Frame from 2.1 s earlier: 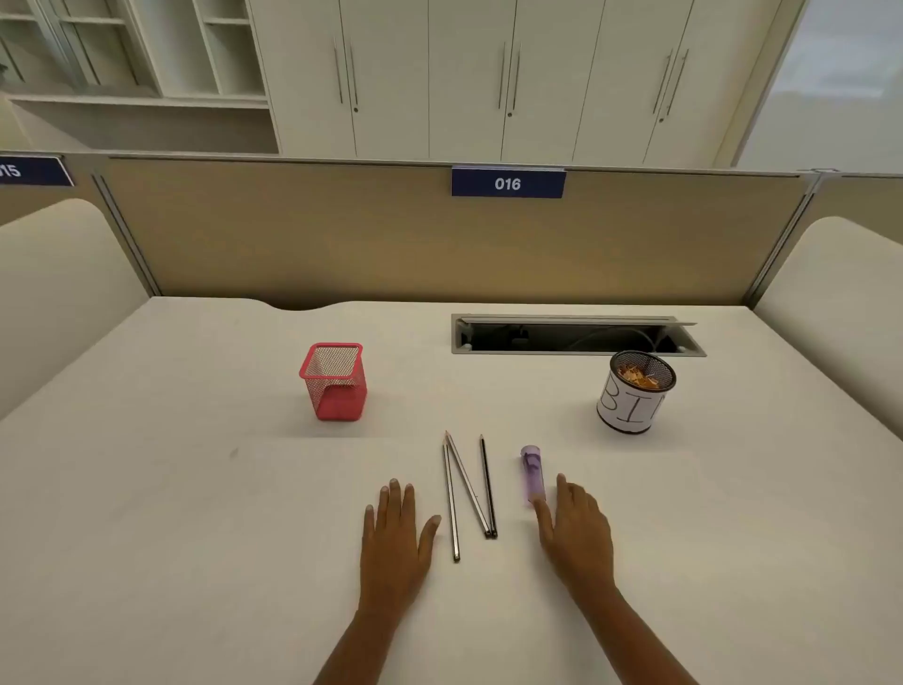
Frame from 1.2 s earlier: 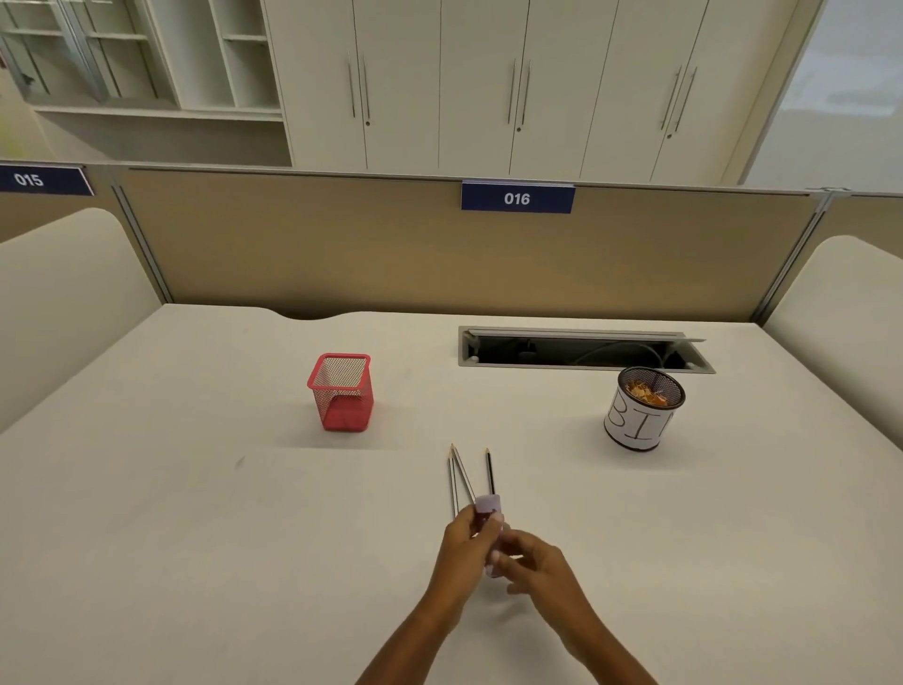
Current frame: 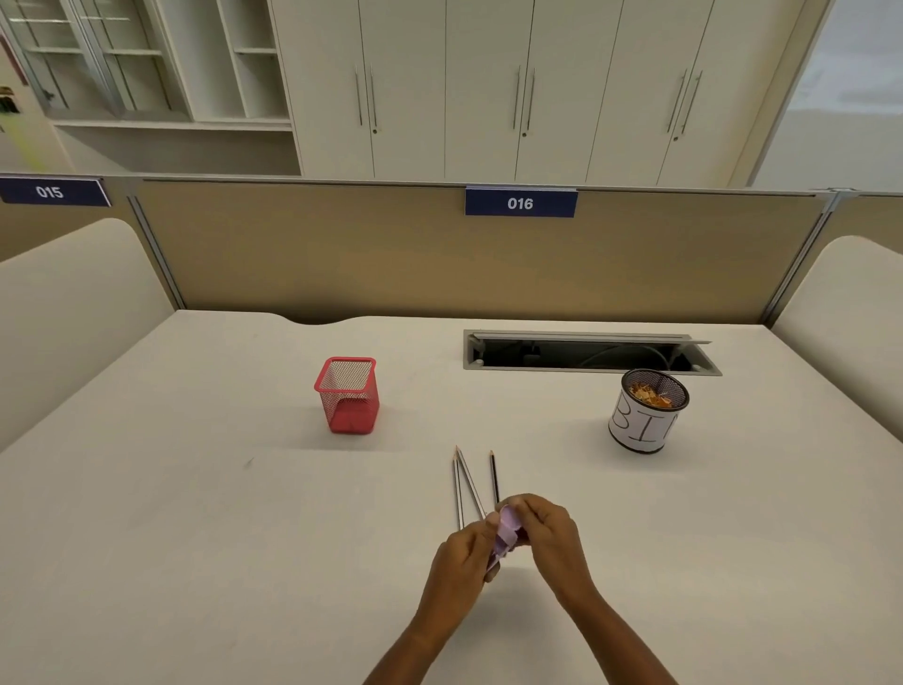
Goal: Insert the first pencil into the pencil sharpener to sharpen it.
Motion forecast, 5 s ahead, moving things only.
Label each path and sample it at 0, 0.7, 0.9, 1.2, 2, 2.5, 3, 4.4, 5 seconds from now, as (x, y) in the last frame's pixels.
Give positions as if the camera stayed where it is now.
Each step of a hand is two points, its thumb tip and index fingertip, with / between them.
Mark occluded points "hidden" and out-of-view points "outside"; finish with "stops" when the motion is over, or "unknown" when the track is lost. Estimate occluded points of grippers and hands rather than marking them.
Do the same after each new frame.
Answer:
purple pencil sharpener: (502, 537) (457, 513) (445, 516) (440, 513) (449, 533) (426, 521) (426, 506) (459, 499) (461, 487)
black and silver pencil: (497, 494) (522, 503) (531, 499) (520, 525) (517, 546) (497, 540) (499, 549) (528, 537) (542, 557)
left hand: (488, 521)/(505, 550) (474, 527)/(470, 507) (465, 527)/(463, 508) (460, 525)/(462, 504) (465, 550)/(472, 510) (399, 474)/(414, 496) (411, 463)/(426, 477) (447, 487)/(456, 490) (450, 472)/(460, 470)
right hand: (519, 502)/(499, 508) (535, 518)/(528, 525) (543, 511)/(538, 518) (523, 526)/(517, 519) (526, 542)/(519, 559) (506, 599)/(512, 578) (487, 556)/(496, 548) (522, 529)/(520, 549) (516, 529)/(510, 552)

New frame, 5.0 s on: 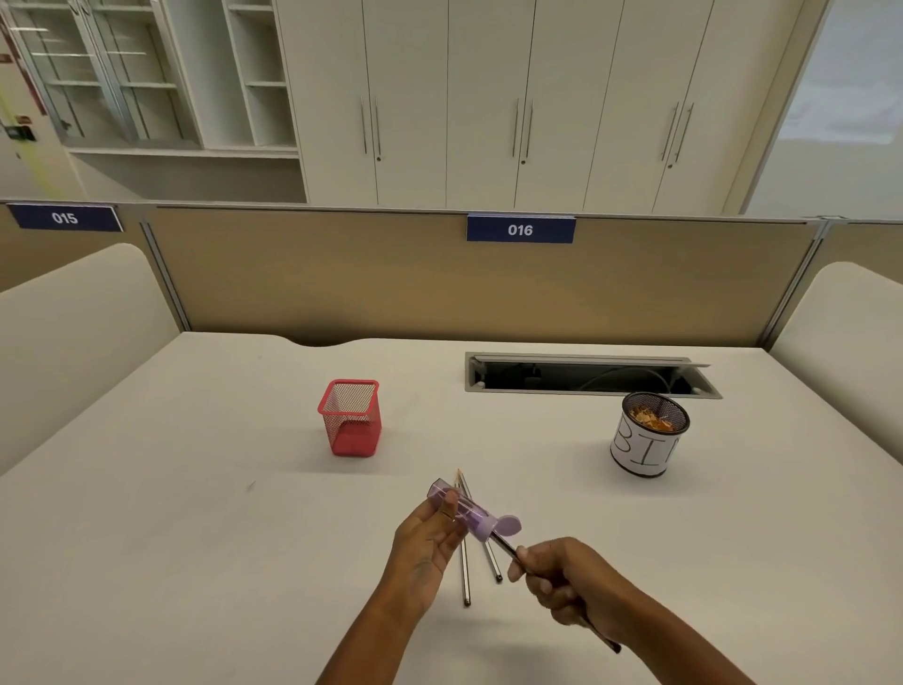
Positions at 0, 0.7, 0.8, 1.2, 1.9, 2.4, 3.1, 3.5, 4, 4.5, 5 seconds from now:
purple pencil sharpener: (464, 511) (458, 510) (455, 508) (463, 504) (462, 506) (463, 502) (461, 504) (464, 511) (466, 513) (472, 504) (487, 510)
black and silver pencil: (546, 583) (539, 581) (535, 574) (535, 564) (539, 576) (540, 535) (540, 546) (536, 578) (541, 560) (547, 549) (555, 583)
left hand: (453, 496)/(462, 494) (443, 497)/(456, 496) (442, 494)/(455, 492) (451, 492)/(462, 489) (450, 493)/(461, 492) (452, 493)/(463, 492) (450, 496)/(459, 493) (453, 497)/(465, 496) (455, 504)/(467, 503) (462, 496)/(473, 494) (478, 497)/(491, 497)
right hand: (519, 555)/(513, 578) (537, 571)/(524, 590) (527, 562)/(519, 580) (524, 554)/(519, 578) (516, 547)/(511, 574) (534, 592)/(532, 575) (545, 631)/(528, 573) (514, 570)/(521, 585) (519, 599)/(524, 609) (521, 551)/(526, 552) (528, 561)/(529, 574)

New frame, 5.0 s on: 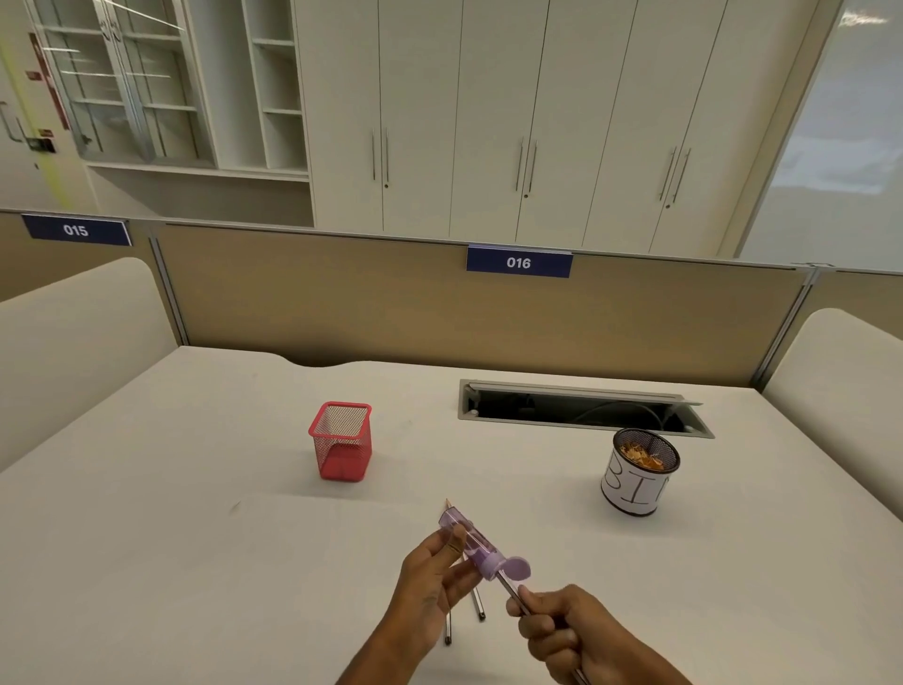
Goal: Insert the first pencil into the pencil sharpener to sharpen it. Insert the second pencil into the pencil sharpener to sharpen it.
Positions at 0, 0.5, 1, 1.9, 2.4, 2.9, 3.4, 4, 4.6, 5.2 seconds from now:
purple pencil sharpener: (473, 544) (456, 547) (435, 532) (441, 512) (450, 515) (458, 517) (457, 518) (399, 513) (401, 523) (404, 533)
black and silver pencil: (538, 624) (527, 601) (511, 575) (514, 556) (518, 577) (517, 613) (520, 577) (538, 602) (537, 580) (539, 564)
left hand: (464, 530)/(477, 530) (446, 537)/(457, 538) (427, 524)/(442, 529) (434, 499)/(447, 505) (446, 502)/(458, 505) (449, 505)/(460, 506) (449, 507)/(460, 507) (387, 505)/(401, 506) (386, 519)/(404, 518) (390, 530)/(403, 531)
right hand: (511, 600)/(512, 613) (505, 606)/(497, 536) (530, 574)/(532, 605) (518, 571)/(519, 574) (512, 580)/(518, 568) (517, 577)/(507, 596) (512, 583)/(514, 596) (532, 577)/(523, 606) (527, 583)/(526, 589) (543, 554)/(541, 558)

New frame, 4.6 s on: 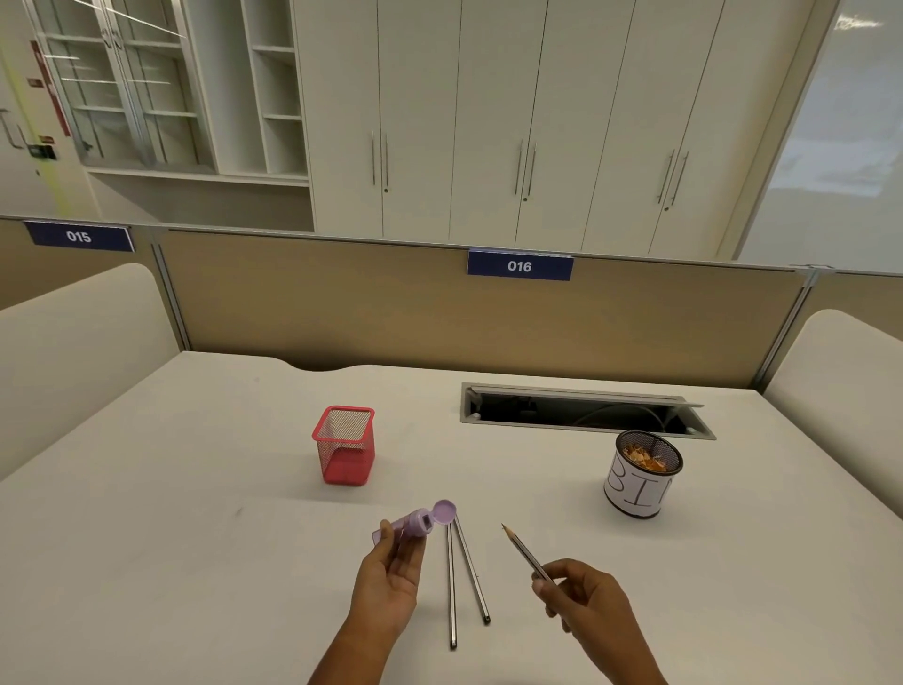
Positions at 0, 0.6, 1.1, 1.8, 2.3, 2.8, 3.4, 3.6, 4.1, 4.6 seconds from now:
purple pencil sharpener: (405, 527) (408, 537) (400, 540) (399, 539) (412, 539) (417, 534) (439, 516) (443, 512) (438, 527) (455, 533)
black and silver pencil: (547, 580) (544, 567) (525, 556) (528, 566) stops
black and silver pencil: (470, 564) (470, 564) (470, 564) (501, 569) (509, 571) (513, 561) (525, 560) (530, 559) (528, 566) (529, 603)
left hand: (391, 522)/(408, 521) (394, 534)/(408, 534) (389, 537)/(399, 538) (388, 536)/(396, 537) (402, 531)/(412, 534) (410, 525)/(424, 530) (433, 507)/(441, 507) (436, 505)/(447, 503) (430, 520)/(441, 519) (446, 522)/(457, 523)
right hand: (532, 586)/(531, 591) (547, 557)/(545, 561) (515, 599)/(527, 572) (514, 589)/(509, 593) (511, 631)/(510, 601) (518, 557)/(530, 592) (533, 573)/(534, 579) (538, 567)/(532, 596) (526, 586)/(526, 579) (503, 592)/(509, 604)

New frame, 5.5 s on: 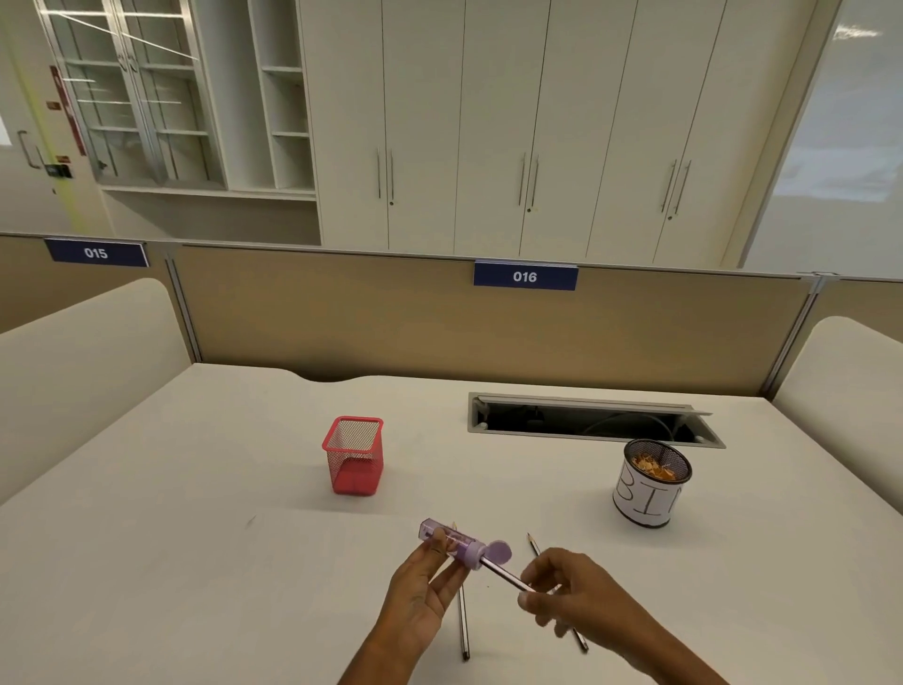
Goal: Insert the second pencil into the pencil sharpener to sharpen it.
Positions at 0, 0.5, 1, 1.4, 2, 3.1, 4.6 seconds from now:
purple pencil sharpener: (454, 544) (451, 533) (467, 516) (458, 516) (470, 518) (469, 523) (454, 516)
black and silver pencil: (536, 595) (543, 558) (552, 597) (548, 552) (551, 580) (550, 572) (541, 553)
left hand: (448, 534)/(461, 539) (444, 529)/(455, 530) (459, 507)/(468, 503) (452, 511)/(459, 506) (464, 509)/(469, 506) (462, 517)/(471, 516) (448, 511)/(456, 508)
right hand: (514, 595)/(519, 584) (571, 613)/(555, 579) (554, 600)/(544, 612) (554, 615)/(555, 591) (527, 575)/(538, 575) (523, 565)/(538, 569) (536, 595)/(545, 588)

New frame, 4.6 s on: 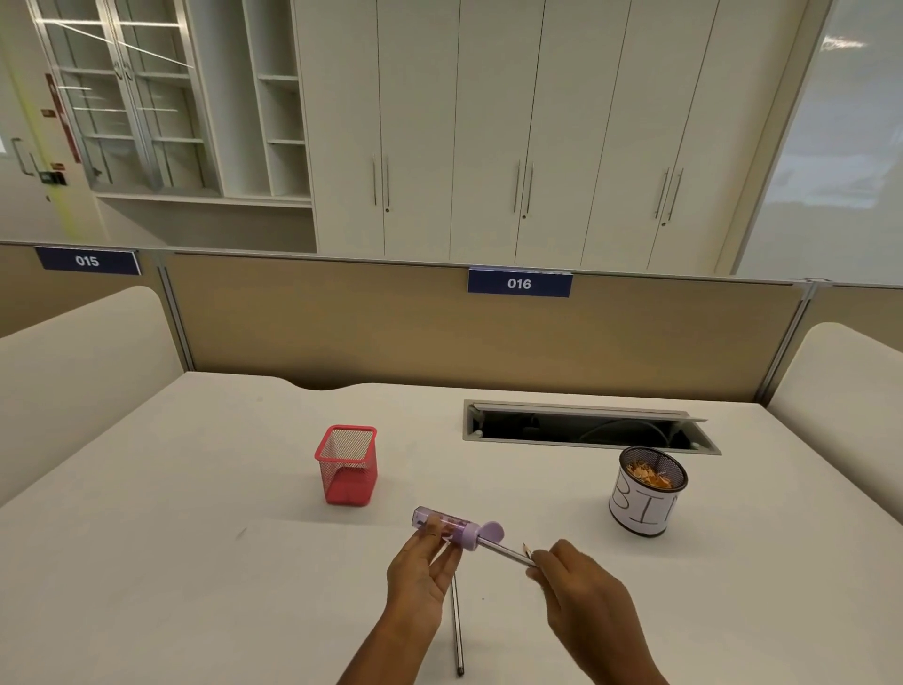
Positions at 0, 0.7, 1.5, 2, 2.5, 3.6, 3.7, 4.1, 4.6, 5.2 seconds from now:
purple pencil sharpener: (447, 527) (455, 542) (459, 535) (441, 536) (450, 529) (459, 535) (460, 531) (425, 523) (412, 534) (410, 551)
black and silver pencil: (535, 565) (538, 608) (544, 603) (529, 557) (537, 605) (547, 610) (545, 601) (555, 601) (551, 583) (545, 593)
left hand: (441, 522)/(449, 519) (447, 535)/(457, 529) (451, 531)/(461, 526) (434, 536)/(445, 536) (442, 524)/(449, 514) (449, 529)/(459, 525) (451, 527)/(461, 521) (413, 522)/(428, 520) (400, 535)/(416, 533) (399, 549)/(415, 549)
right hand: (530, 608)/(540, 601) (525, 599)/(525, 598) (527, 589)/(512, 611) (522, 579)/(508, 544) (533, 595)/(531, 619) (514, 592)/(530, 607) (516, 594)/(530, 598) (539, 572)/(535, 614) (541, 591)/(540, 595) (540, 586)/(548, 588)

